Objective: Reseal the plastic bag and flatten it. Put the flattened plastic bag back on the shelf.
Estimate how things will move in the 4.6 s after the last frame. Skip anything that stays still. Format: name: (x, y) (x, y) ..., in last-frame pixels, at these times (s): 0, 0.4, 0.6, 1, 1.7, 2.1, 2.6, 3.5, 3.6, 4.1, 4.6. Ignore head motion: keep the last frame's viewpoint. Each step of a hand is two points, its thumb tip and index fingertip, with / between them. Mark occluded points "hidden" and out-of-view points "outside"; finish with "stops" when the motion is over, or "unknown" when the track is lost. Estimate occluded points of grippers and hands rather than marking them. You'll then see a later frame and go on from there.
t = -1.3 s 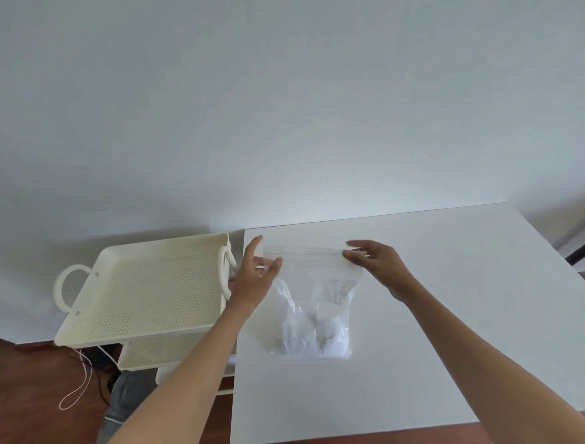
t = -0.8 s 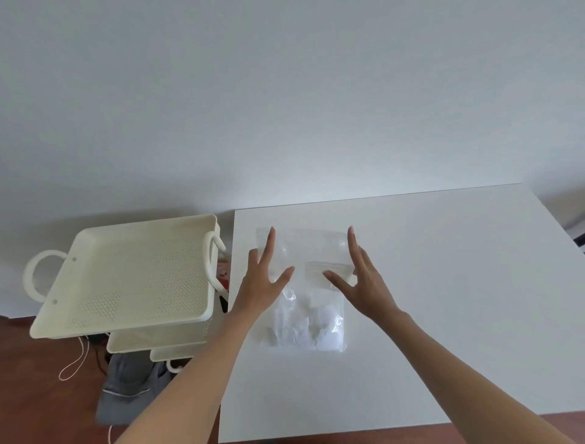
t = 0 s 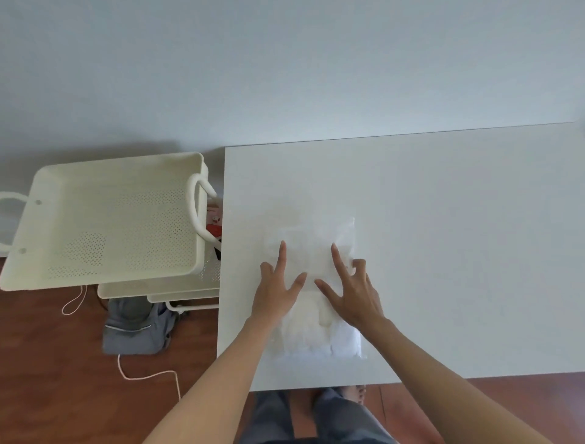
clear zip bag with white contents: (314, 289) (314, 295) (312, 296) (311, 298) (313, 298) (317, 301) (313, 308) (269, 235) (255, 219) (154, 162) (124, 208)
left hand: (307, 272)/(283, 240) (305, 261)/(297, 235) (303, 265)/(299, 241) (303, 268)/(299, 244) (297, 270)/(282, 243) (290, 277)/(277, 248) (300, 324)/(279, 297) (264, 252)/(245, 220) (245, 234)/(228, 203) (133, 173)/(124, 148) (110, 222)/(102, 202)
right hand: (316, 283)/(335, 246) (317, 259)/(321, 233) (312, 267)/(313, 243) (312, 268)/(316, 244) (331, 270)/(340, 243) (342, 276)/(356, 246) (334, 330)/(350, 295) (292, 255)/(311, 214) (274, 237)/(295, 195) (163, 183)/(194, 150) (128, 231)/(157, 200)

